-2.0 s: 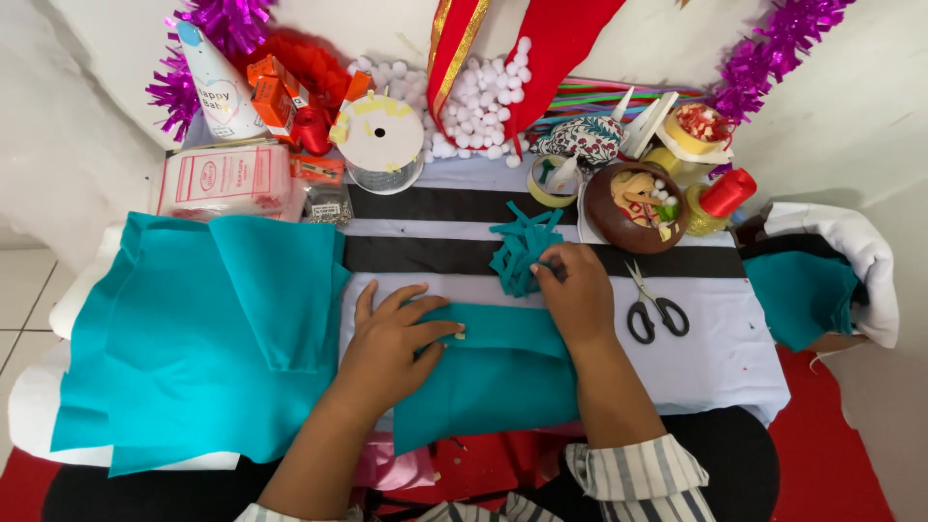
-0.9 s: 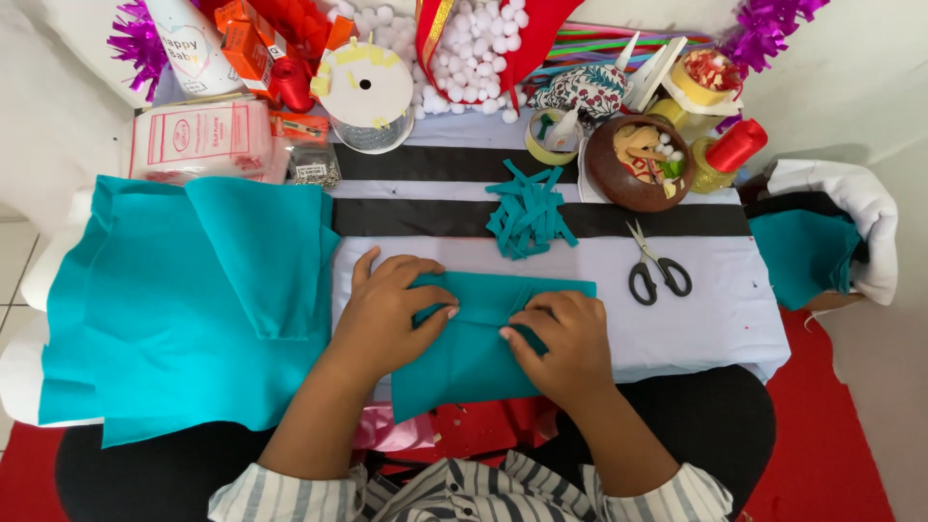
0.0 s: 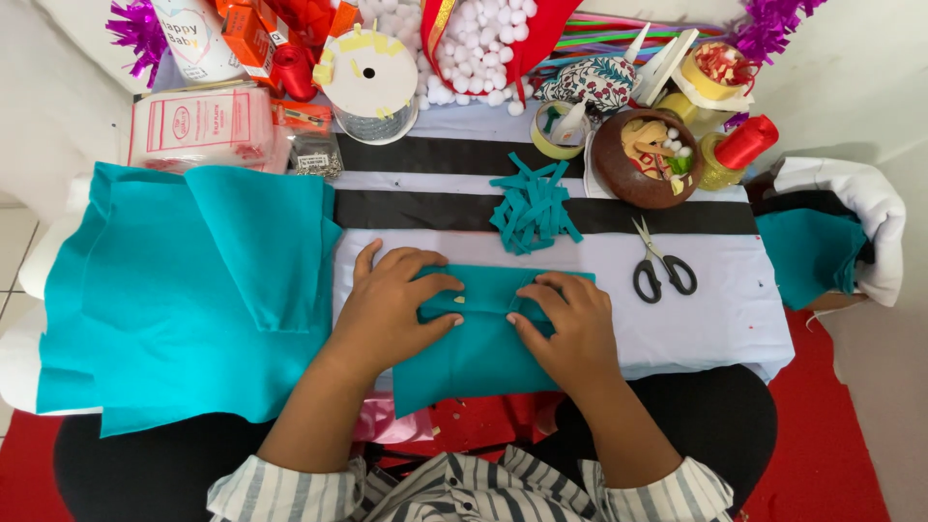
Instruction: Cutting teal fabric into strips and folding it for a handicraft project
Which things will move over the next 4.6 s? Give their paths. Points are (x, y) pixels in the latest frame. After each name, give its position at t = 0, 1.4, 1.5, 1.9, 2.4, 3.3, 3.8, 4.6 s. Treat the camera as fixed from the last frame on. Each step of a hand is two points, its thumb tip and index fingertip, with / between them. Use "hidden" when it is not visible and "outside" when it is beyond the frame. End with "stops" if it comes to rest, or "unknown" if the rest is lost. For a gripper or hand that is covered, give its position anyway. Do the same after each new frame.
small teal felt strip: (515, 303) hidden hidden hidden (488, 273) stops
left hand: (452, 316)/(456, 289) (399, 273)/(416, 224) (400, 273)/(416, 222) (472, 293)/(487, 270) (470, 293)/(475, 283) (474, 300)/(479, 295) (464, 296)/(476, 293) (465, 299)/(479, 310)
right hand: (514, 314)/(520, 293) (576, 276)/(576, 279) (585, 285)/(587, 287) (553, 256)/(557, 258) (496, 257)/(499, 251) (508, 252)/(494, 240) (505, 254)/(496, 248) (491, 264)/(491, 252)

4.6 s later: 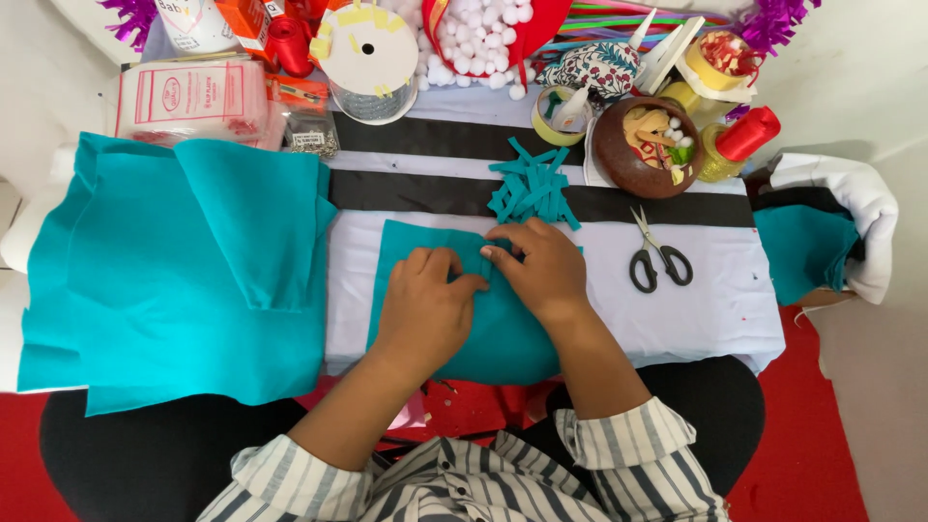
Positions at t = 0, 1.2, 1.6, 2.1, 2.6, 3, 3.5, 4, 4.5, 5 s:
teal felt sheet: (480, 304) (484, 305) (484, 303) (484, 317) (481, 327) (466, 328) (471, 332) (482, 330) (472, 331) (486, 324)
small teal felt strip: (486, 258) (604, 210) stops
left hand: (462, 284)/(476, 295) (475, 292)/(473, 293) (466, 304)/(470, 299) (472, 316)/(476, 301) (470, 332)/(459, 336) (536, 346)/(528, 293) (527, 364)/(521, 294) (512, 367)/(467, 281) (409, 305)/(400, 267) (412, 285)/(402, 273)
right hand: (488, 249)/(489, 238) (579, 286)/(596, 281) (554, 288)/(561, 261) (560, 294)/(563, 304) (551, 307)/(546, 322) (557, 318)/(544, 322) (467, 365)/(476, 276) (489, 356)/(505, 276) (532, 309)/(541, 280) (585, 306)/(596, 285)

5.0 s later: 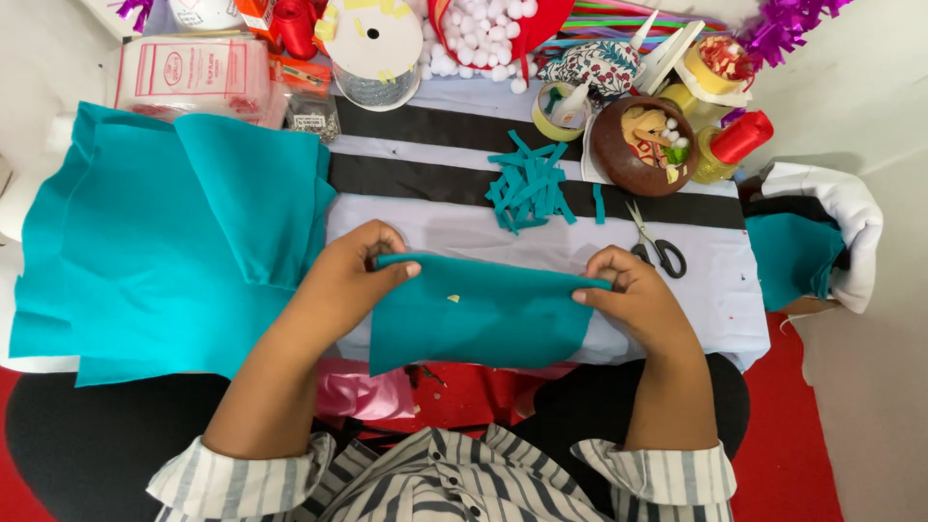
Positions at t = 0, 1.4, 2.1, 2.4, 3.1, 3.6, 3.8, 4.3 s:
teal felt sheet: (481, 312) (474, 305) (416, 251) (425, 253) (426, 248) stops
black-handled scissors: (651, 241) (651, 241) (651, 241) (651, 241) (658, 265) (581, 404) (535, 420) (558, 411)
left hand: (410, 269)/(400, 257) (373, 239)/(396, 207) (466, 280)/(482, 276) (477, 298)/(465, 283) (488, 294)/(480, 277) (470, 305)/(466, 280) (471, 302)/(473, 279) (459, 298)/(444, 270)
right hand: (579, 299)/(591, 279) (579, 290)/(579, 274) (507, 302)/(513, 289) (603, 262)/(601, 261) (640, 277)/(669, 261) (632, 401)/(544, 367) (546, 422)/(495, 404) (525, 405)/(533, 360)

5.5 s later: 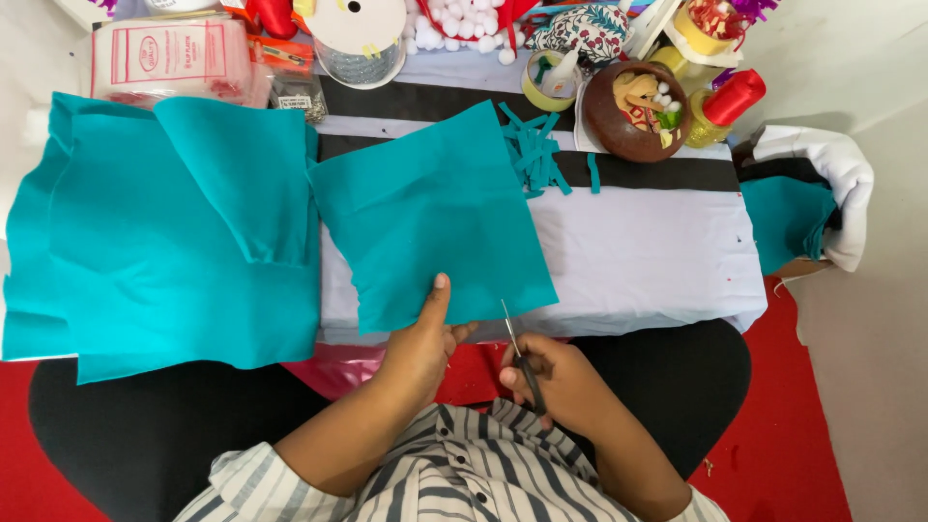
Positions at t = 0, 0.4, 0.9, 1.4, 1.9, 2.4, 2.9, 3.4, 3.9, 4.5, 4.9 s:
teal felt sheet: (432, 222) (432, 224) (431, 227) (432, 234) (435, 244) (440, 262) (444, 281) (437, 287) (433, 281) (435, 294) (434, 297)
black-handled scissors: (521, 358) (516, 351) (511, 354) (512, 352) (509, 350) (512, 350) (509, 350) (506, 353) (560, 438) (512, 333) (506, 336)
left hand: (442, 277)/(424, 261) (439, 280)/(429, 268) (466, 282)/(453, 281) (475, 307)/(466, 308) (491, 321)/(481, 321) (428, 354)/(432, 351) (406, 390)/(416, 383) (467, 344)/(478, 338) (461, 362)/(469, 358) (469, 380)/(471, 360) (484, 388)/(500, 403)
right hand: (499, 372)/(502, 368) (496, 360)/(497, 364) (488, 370)/(492, 360) (483, 359)/(489, 356) (480, 361)/(489, 367) (480, 354)/(502, 372) (485, 354)/(500, 319) (481, 353)/(506, 384) (564, 464)/(538, 465) (488, 341)/(493, 358) (472, 327)/(491, 353)

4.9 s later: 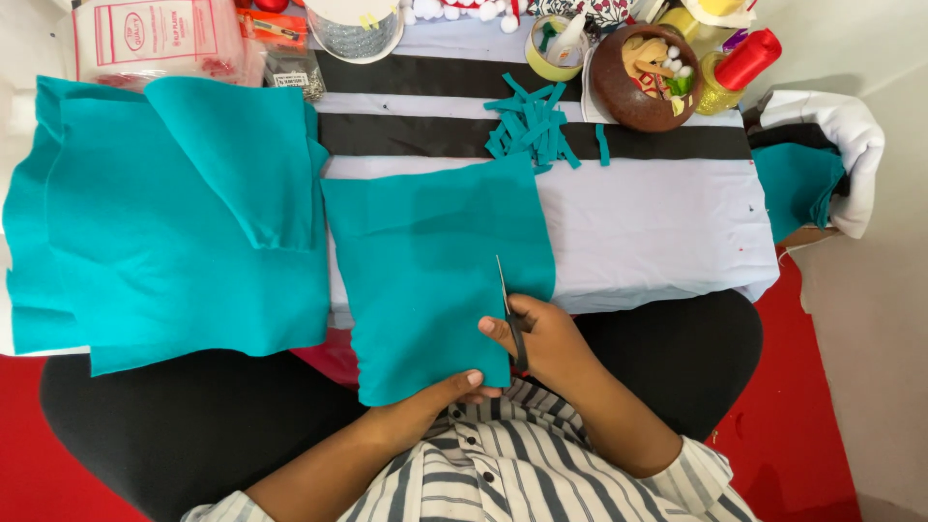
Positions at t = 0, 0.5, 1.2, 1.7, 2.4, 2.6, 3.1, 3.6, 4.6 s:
teal felt sheet: (436, 278) (443, 288) (449, 301) (440, 313) (463, 279) (459, 279) (453, 260) (465, 259) (473, 279)
black-handled scissors: (510, 315) (514, 303) (520, 302) (549, 269) (591, 181) (579, 193) (538, 279) (551, 276) (535, 263)
left hand: (489, 367)/(505, 380) (489, 404)/(498, 405) (481, 464)/(489, 444) (481, 478)/(493, 426) (490, 251)/(505, 232) (460, 244)/(495, 243) (462, 229)/(481, 172) (486, 240)/(501, 164) (492, 238)/(505, 170)
right hand: (475, 307)/(495, 332) (484, 303)/(511, 331) (484, 299)/(511, 327) (516, 292)/(523, 276) (557, 192)/(556, 171) (546, 215)/(542, 191) (516, 312)/(513, 297) (532, 313)/(527, 294) (517, 297)/(519, 278)

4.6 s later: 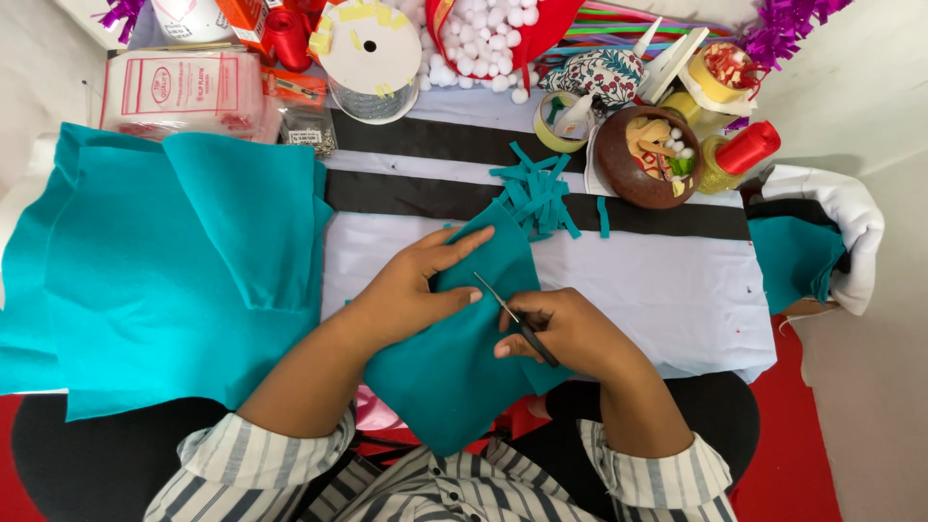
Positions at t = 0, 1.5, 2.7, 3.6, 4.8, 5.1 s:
teal felt sheet: (452, 334) (441, 352) (419, 338) (155, 155) (270, 197) (270, 197)
black-handled scissors: (518, 320) (509, 323) (562, 309) (584, 247) (628, 236) (642, 237)
wide teal felt band: hidden hidden (501, 286) hidden (576, 276) (590, 262)
small teal felt strip: (451, 238) (451, 238) (451, 238) (451, 238) (479, 225) hidden
left hand: (475, 294)/(492, 229) (475, 312)/(499, 264) (441, 290)/(467, 225) (305, 221)/(257, 152) (477, 263)/(478, 235) (518, 233)/(518, 169)
right hand: (496, 353)/(501, 334) (490, 350)/(495, 330) (556, 350)/(532, 312) (551, 251)/(561, 236) (625, 233)/(598, 216) (626, 231)/(619, 216)

